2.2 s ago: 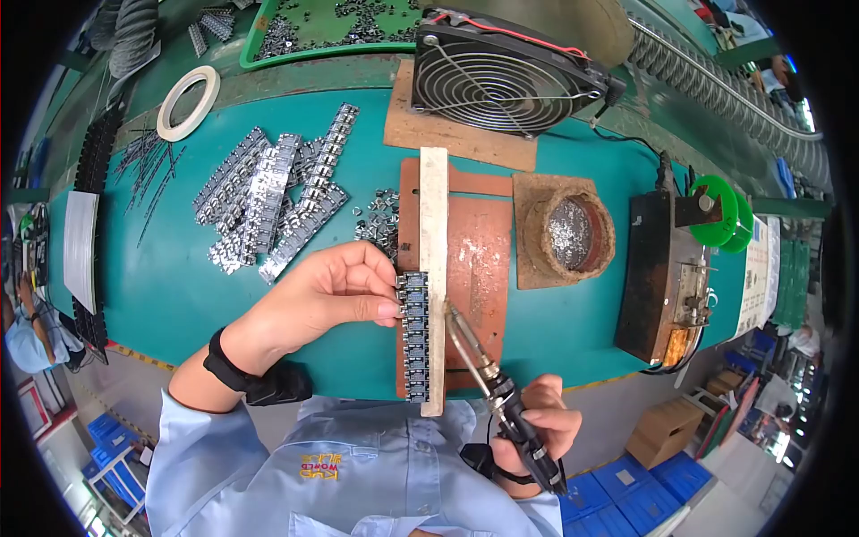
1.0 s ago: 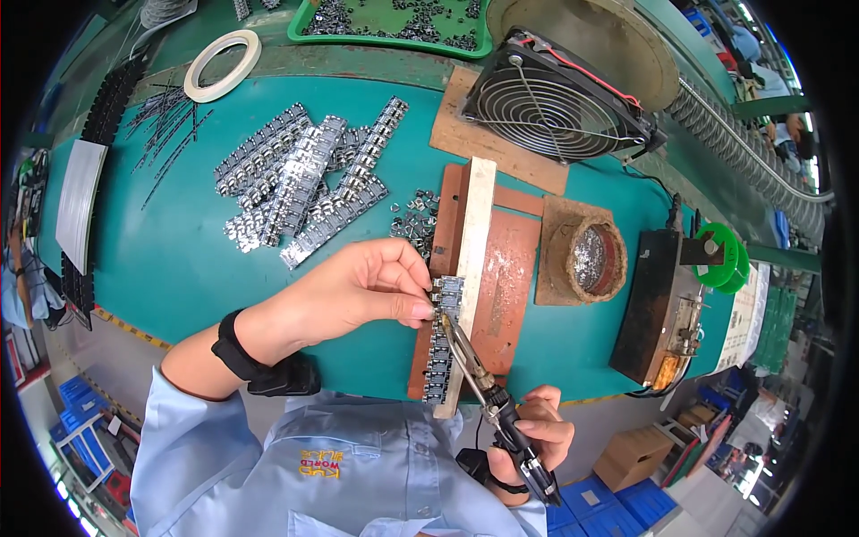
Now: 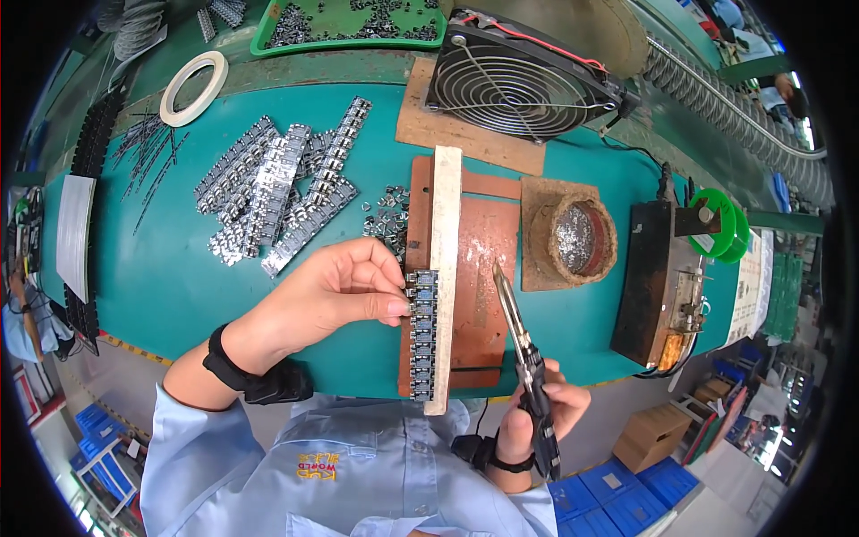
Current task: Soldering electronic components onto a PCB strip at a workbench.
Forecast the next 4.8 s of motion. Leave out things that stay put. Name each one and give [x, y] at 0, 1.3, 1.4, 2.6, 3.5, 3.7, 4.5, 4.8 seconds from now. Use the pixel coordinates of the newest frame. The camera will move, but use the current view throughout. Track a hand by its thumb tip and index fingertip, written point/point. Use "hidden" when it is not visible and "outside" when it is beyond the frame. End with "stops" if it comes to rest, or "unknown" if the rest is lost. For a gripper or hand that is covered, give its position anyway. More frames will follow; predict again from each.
black soldering iron: [530, 369] [541, 360] [540, 360] [549, 356] [477, 414] [476, 414] [485, 416] [577, 380]
small metal connector: hidden [401, 310] [398, 312] [431, 322] [409, 323] stops
left hand: [403, 306]/[399, 287] [380, 311]/[385, 297] [382, 318]/[390, 312] [422, 323]/[421, 303] [396, 324]/[391, 309] [396, 323]/[388, 311] unknown
right hand: [503, 415]/[551, 386] [519, 396]/[560, 370] [518, 397]/[559, 370] [527, 394]/[565, 366] [464, 451]/[504, 426] [463, 455]/[503, 428] [469, 459]/[511, 429] [540, 400]/[579, 390]

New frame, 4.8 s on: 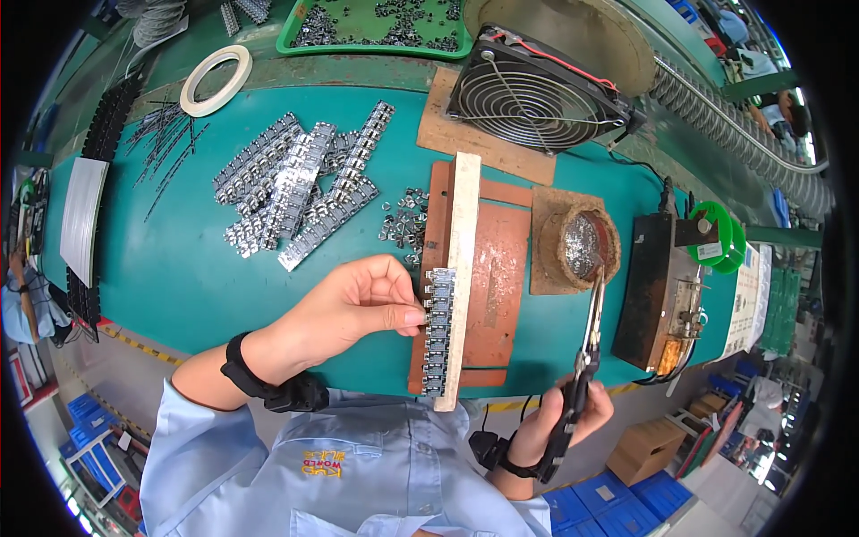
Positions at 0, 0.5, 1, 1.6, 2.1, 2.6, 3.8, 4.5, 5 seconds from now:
black soldering iron: [582, 373] [567, 356] [570, 358] [572, 353] [573, 349] [575, 351] [485, 418] [520, 410] [545, 403]
small metal connector: hidden hidden [408, 244] [437, 328] [441, 324] [440, 326] hidden hidden [424, 331]
left hand: [419, 315]/[408, 303] [400, 297]/[390, 277] [396, 254]/[392, 239] [426, 334]/[428, 326] [433, 329]/[436, 321] [432, 330]/[432, 326] unknown
right hand: [548, 392]/[584, 383] [546, 382]/[578, 366] [546, 384]/[581, 368] [547, 382]/[583, 363] [551, 379]/[583, 360] [554, 382]/[585, 361] [472, 461]/[508, 428] unknown

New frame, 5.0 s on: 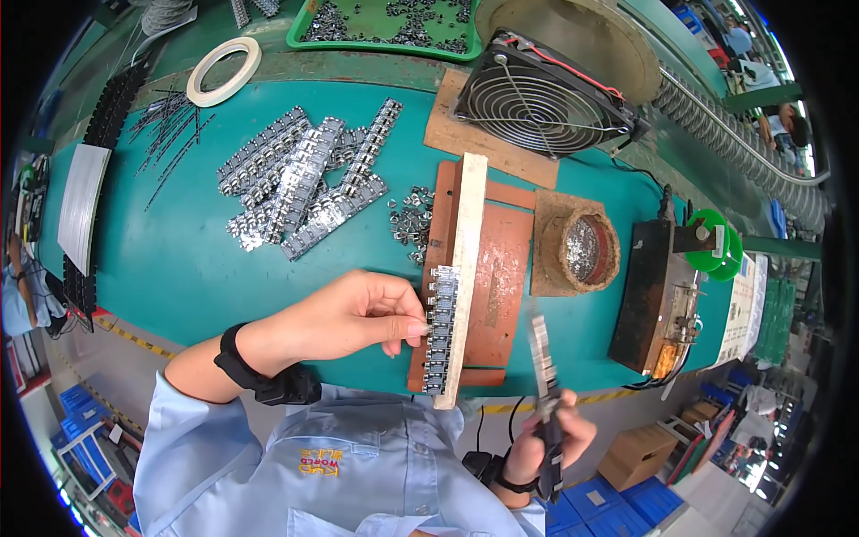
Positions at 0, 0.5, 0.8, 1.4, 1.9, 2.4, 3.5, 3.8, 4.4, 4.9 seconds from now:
black soldering iron: [548, 400] [576, 346] [576, 344] [574, 348] [574, 348] [574, 345] [562, 392] [502, 432] [486, 428] [488, 431]
small metal connector: hidden hidden hidden [442, 267] [435, 334] [447, 333] [439, 339] [432, 341] stops
left hand: [420, 331]/[419, 334] [423, 323]/[422, 325] [412, 272]/[407, 262] [427, 277]/[431, 264] [428, 335]/[431, 333] [439, 334]/[436, 317] [429, 341]/[427, 324] [424, 341]/[421, 327] unknown
right hand: [514, 445]/[549, 417] [551, 369]/[584, 351] [550, 367]/[584, 350] [553, 370]/[586, 352] [548, 370]/[583, 351] [550, 368]/[584, 349] [543, 421]/[575, 392] [490, 467]/[529, 442] [471, 461]/[505, 436] [474, 464]/[507, 441]

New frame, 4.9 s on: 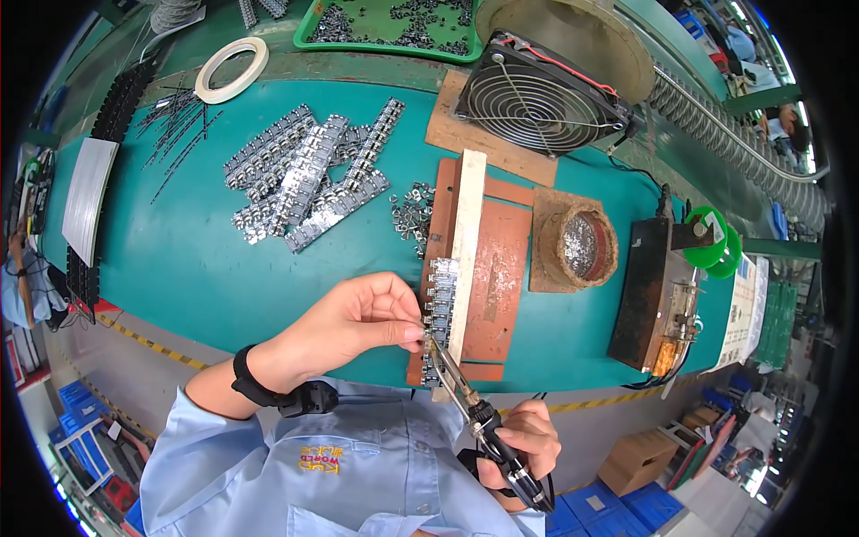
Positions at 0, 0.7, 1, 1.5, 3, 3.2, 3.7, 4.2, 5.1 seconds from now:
black soldering iron: [485, 420] [533, 403] [554, 336] [556, 339] [570, 393] [570, 390] [563, 372] [557, 353] [546, 366]
small metal connector: hidden hidden hidden hidden [418, 374] [421, 375] [438, 356] [420, 344] [473, 402]
right hand: [470, 454]/[503, 430] [497, 442]/[536, 408] [541, 371]/[567, 343] [538, 365]/[568, 345] [548, 409]/[580, 385] [548, 409]/[579, 385] [545, 391]/[572, 368] [538, 374]/[567, 352] [498, 409]/[541, 402]

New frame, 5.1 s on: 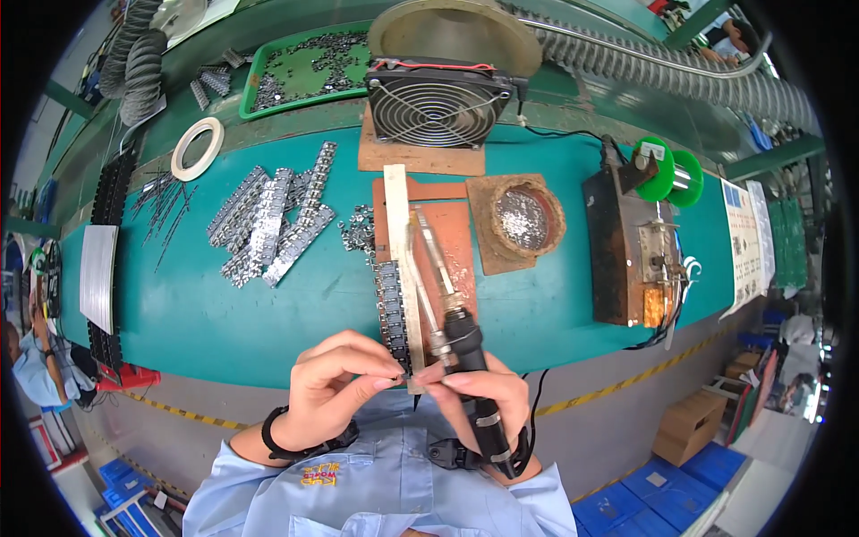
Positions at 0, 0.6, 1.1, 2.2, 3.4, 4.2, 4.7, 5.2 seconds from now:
black soldering iron: [463, 336] [441, 350] [441, 348] [488, 323] [496, 305] [463, 399] [440, 409] [436, 408]
small metal connector: [403, 379] [394, 392] [399, 392] [371, 337] [389, 332] [373, 338] stops
left hand: [387, 380]/[390, 372] [385, 392]/[387, 383] [387, 391]/[390, 380] [365, 346]/[368, 336] [385, 333]/[376, 327] [368, 341]/[366, 338] stops
right hand: [434, 385]/[455, 368] [402, 401]/[420, 381] [406, 400]/[425, 378] [446, 366]/[474, 346] [469, 329]/[488, 314] [454, 439]/[480, 401] [439, 441]/[448, 410] [434, 445]/[452, 410]

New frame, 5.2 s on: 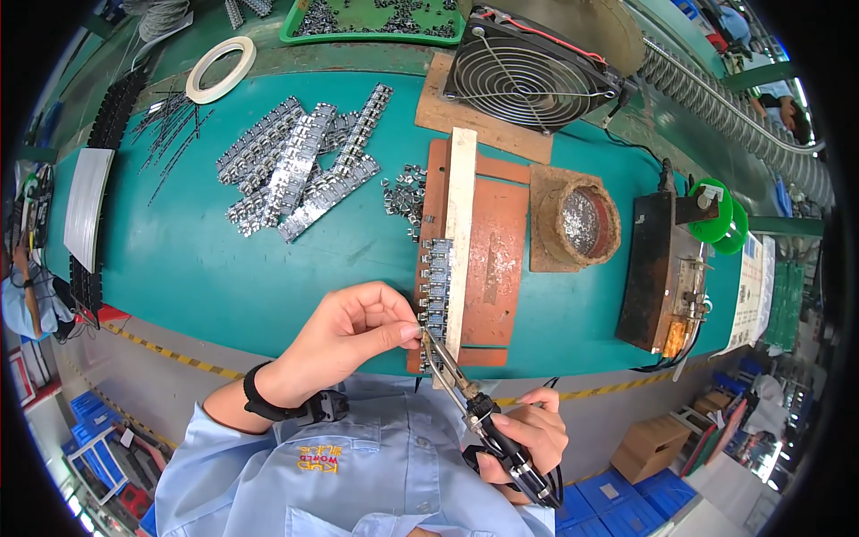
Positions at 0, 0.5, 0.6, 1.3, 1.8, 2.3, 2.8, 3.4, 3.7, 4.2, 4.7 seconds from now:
black soldering iron: [482, 413] [487, 420] [483, 420] [586, 366] [586, 329] [607, 353] [599, 368] [581, 404] [582, 360] [559, 337] [551, 322]
small metal connector: hidden hidden hidden hidden hidden hidden [431, 278] [400, 378] [412, 342] [419, 324] [422, 332]
left hand: [411, 329]/[411, 328] [413, 331]/[413, 329] [413, 333]/[413, 330] [419, 334]/[418, 330] [381, 293]/[382, 277] [420, 219]/[425, 209] [411, 297]/[416, 279] [381, 392]/[395, 367] [396, 357]/[406, 336] [404, 332]/[409, 319] [412, 334]/[415, 315]
right hand: [474, 454]/[500, 418] [478, 457]/[505, 423] [475, 454]/[498, 422] [558, 384]/[597, 367] [563, 349]/[600, 337] [581, 365]/[625, 361] [574, 374]/[617, 368] [553, 419]/[591, 397] [565, 389]/[596, 368] [535, 370]/[573, 354] [521, 358]/[564, 344]

